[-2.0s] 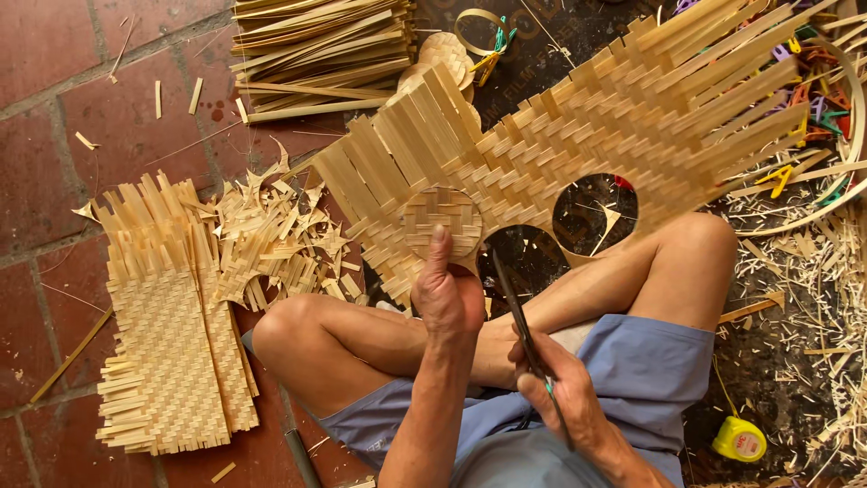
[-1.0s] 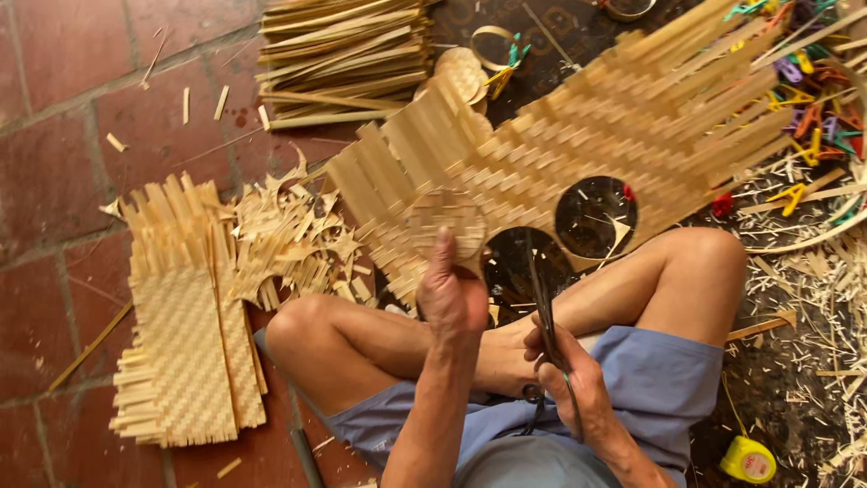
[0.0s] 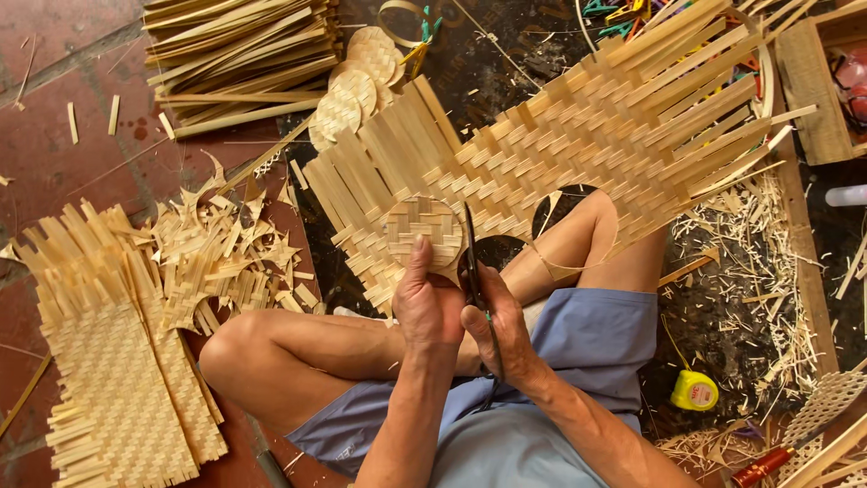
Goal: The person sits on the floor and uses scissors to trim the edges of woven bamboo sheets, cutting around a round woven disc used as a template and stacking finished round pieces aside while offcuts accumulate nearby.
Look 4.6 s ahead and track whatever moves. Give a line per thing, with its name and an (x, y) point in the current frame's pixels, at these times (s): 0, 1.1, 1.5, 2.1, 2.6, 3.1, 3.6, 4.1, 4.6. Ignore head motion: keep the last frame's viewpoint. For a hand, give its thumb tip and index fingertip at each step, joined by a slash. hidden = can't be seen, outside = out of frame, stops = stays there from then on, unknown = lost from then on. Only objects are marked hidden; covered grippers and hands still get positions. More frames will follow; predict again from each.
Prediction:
large black scissors: (477, 291) (471, 285) (471, 283) (469, 280) (473, 294) (453, 362) (442, 357) (472, 326) (508, 299)
round woven disc template: (423, 232) (431, 232) (433, 234) (433, 233) (422, 234) (397, 228) (405, 229) (379, 237) (372, 244)
long woven bamboo sheet with round holes: (549, 163) (528, 160) (525, 164) (525, 162) (529, 161) (485, 161) (486, 171) (472, 170) (470, 180)
left hand: (416, 243)/(427, 228) (424, 245)/(437, 233) (423, 247)/(441, 232) (425, 245)/(437, 229) (413, 245)/(420, 228) (392, 238)/(389, 219) (404, 239)/(395, 225) (375, 244)/(375, 224) (367, 253)/(373, 239)
right hand: (466, 314)/(465, 268) (464, 308)/(455, 261) (465, 313)/(458, 258) (461, 309)/(457, 256) (463, 321)/(455, 272) (455, 401)/(434, 350) (435, 377)/(418, 368) (465, 348)/(447, 324) (496, 316)/(479, 287)

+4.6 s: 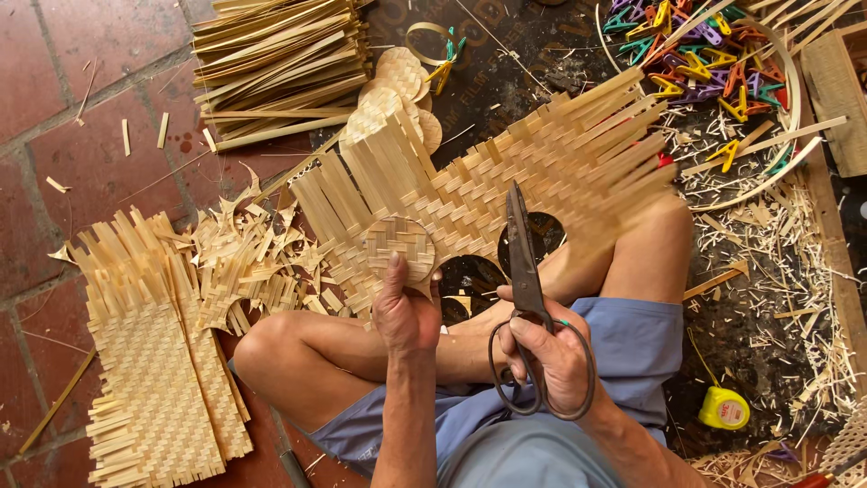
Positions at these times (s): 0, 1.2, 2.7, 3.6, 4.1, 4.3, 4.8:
large black scissors: (531, 306) (568, 261) (513, 258) (546, 220) (472, 231) (461, 235) (458, 241)
round woven disc template: (398, 251) (529, 301) (487, 300) (510, 264) (455, 283) stops
short woven bamboo sheet with round holes: hidden (598, 271) (583, 285) (525, 291) (524, 289) (523, 295) (519, 300)
left hand: (393, 259)/(399, 246) (523, 328)/(520, 295) (469, 313)/(483, 301) (392, 326)/(439, 301) (446, 304)/(446, 313) (446, 307)/(443, 325) (446, 307)/(446, 322)
right hand: (520, 323)/(502, 294) (547, 291)/(565, 253) (504, 288)/(511, 245) (531, 254)/(531, 222) (468, 266)/(464, 233) (461, 263)/(456, 229) (461, 275)/(463, 243)

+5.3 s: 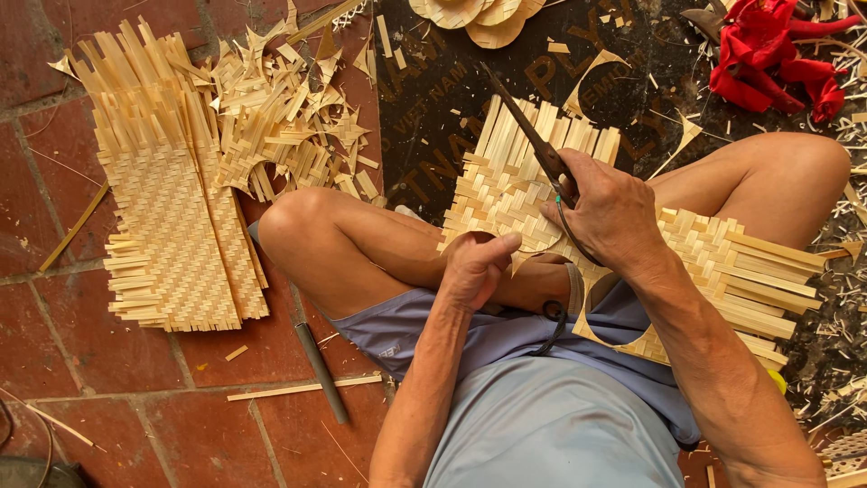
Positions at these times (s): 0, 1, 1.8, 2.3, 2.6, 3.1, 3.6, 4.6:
large black scissors: (553, 165) (574, 258) (565, 236) (582, 230) (574, 236) (626, 189) (768, 193) (574, 238)
round woven disc template: (528, 217) (501, 131) (515, 162) (522, 176) (512, 180) (571, 151) (703, 99) (522, 179)
long woven bamboo sheet with round holes: hidden (697, 38) (720, 99) (715, 161) (701, 176) (812, 152) outside (858, 109)
small fringed woven bamboo piece: hidden hidden hidden hidden hidden hidden (701, 16) (476, 123)
left hand: (515, 235)/(514, 230) (492, 144)/(500, 121) (509, 175)/(507, 156) (512, 188)/(496, 158) (502, 187)/(501, 168) (560, 159)/(568, 159) (692, 103)/(699, 106) (513, 192)/(507, 167)
right hand: (542, 211)/(558, 161) (561, 279)/(560, 210) (552, 271)/(541, 220) (577, 273)/(544, 237) (583, 283)/(537, 232) (616, 228)/(580, 215) (760, 199)/(709, 184) (571, 277)/(552, 242)

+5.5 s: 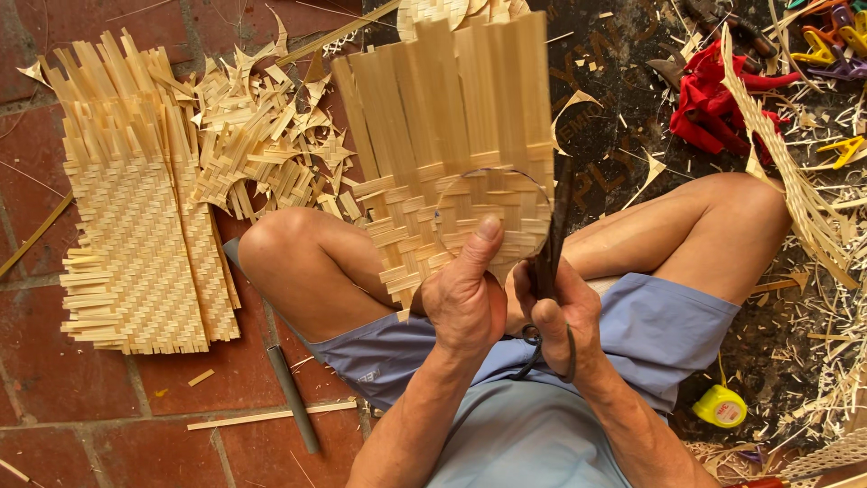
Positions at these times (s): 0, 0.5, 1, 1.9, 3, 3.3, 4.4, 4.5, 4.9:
large black scissors: (547, 271) (563, 272) (575, 278) (576, 282) (566, 281) (561, 278) (544, 286) stops
round woven disc template: (493, 214) (500, 229) (506, 241) (505, 255) (496, 267) (496, 276) (478, 290) stops
small fringed woven bamboo piece: (447, 156) (472, 172) (491, 176) (504, 185) (501, 202) (501, 215) (508, 228) stops
left hand: (487, 228)/(474, 204) (493, 242)/(485, 211) (497, 252)/(498, 223) (497, 264)/(506, 243) (489, 274)/(492, 281) (488, 281)/(493, 270) (470, 293)/(470, 289) stops
right hand: (549, 313)/(526, 262) (565, 315)/(532, 255) (573, 322)/(545, 264) (571, 321)/(551, 277) (565, 313)/(548, 275) (562, 315)/(548, 282) (577, 334)/(531, 281) (578, 336)/(528, 277) (573, 335)/(529, 269)

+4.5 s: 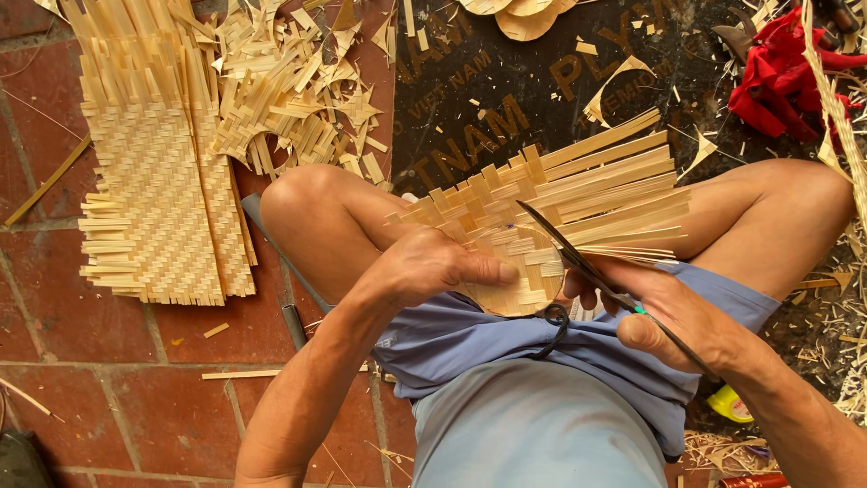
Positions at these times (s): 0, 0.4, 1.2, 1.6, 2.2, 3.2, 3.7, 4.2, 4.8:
large black scissors: (588, 271) (588, 270) (587, 276) (586, 281) (646, 214) (615, 177) (551, 244) (552, 235) (557, 248)
round woven disc template: (513, 271) (517, 268) (511, 283) (506, 290) (490, 223) (479, 138) (445, 165) (484, 195) (478, 206)
small fringed woven bamboo piece: (553, 206) (551, 200) (559, 220) (559, 225) (519, 150) (540, 76) (524, 106) (580, 153) (582, 158)
left hand: (503, 273)/(498, 270) (505, 271)/(499, 268) (500, 287)/(486, 281) (495, 296)/(493, 288) (454, 246)/(483, 227) (491, 139)/(484, 114) (460, 169)/(458, 142) (495, 199)/(504, 170) (491, 215)/(506, 192)
right hand: (629, 327)/(568, 258) (625, 325)/(569, 250) (603, 321)/(585, 289) (591, 321)/(572, 278) (596, 266)/(607, 219) (570, 212)/(581, 169) (576, 278)/(519, 234) (572, 272)/(521, 249) (576, 276)/(521, 249)

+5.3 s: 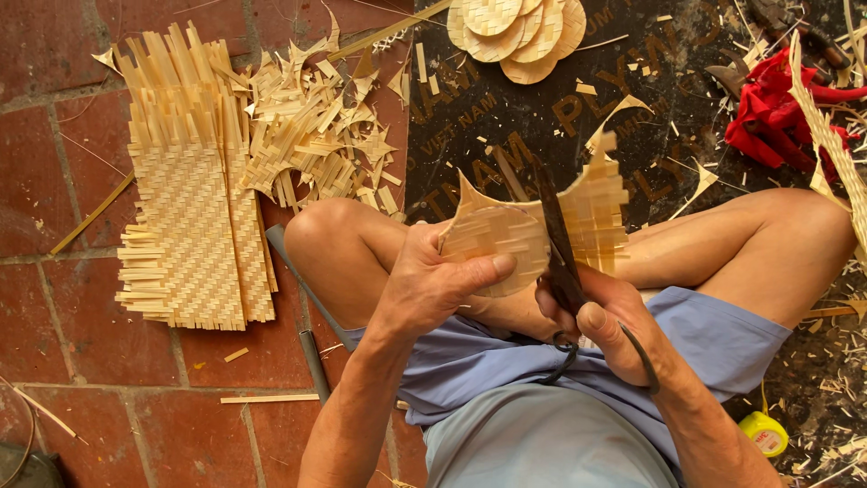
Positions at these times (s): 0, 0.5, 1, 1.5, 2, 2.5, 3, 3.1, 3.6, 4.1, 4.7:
large black scissors: (569, 282) (582, 289) (584, 295) (582, 294) (584, 298) (596, 224) (639, 220) (629, 227) (563, 257) (571, 270) (583, 274)
round woven disc template: (494, 251) (505, 272) (509, 291) (514, 300) (507, 300) (507, 270) (519, 224) (512, 228) (500, 240) (498, 254) (506, 277)
small fringed woven bamboo piece: (593, 210) (601, 242) (570, 260) (389, 147) stops
left hand: (508, 261)/(520, 234) (514, 286)/(530, 257) (514, 308)/(530, 286) (517, 322)/(531, 299) (507, 321)/(516, 306) (509, 288)/(521, 265) (523, 237)/(527, 207) (517, 234)/(518, 208) (504, 240)/(508, 211) (509, 259)/(515, 230) (517, 284)/(528, 255)
right hand: (596, 314)/(543, 294) (589, 323)/(565, 301) (591, 335)/(567, 270) (589, 332)/(564, 280) (585, 333)/(560, 279) (552, 279)/(558, 227) (554, 245)/(586, 211) (546, 250)/(577, 213) (540, 295)/(536, 238) (562, 309)/(548, 258) (579, 314)/(562, 254)

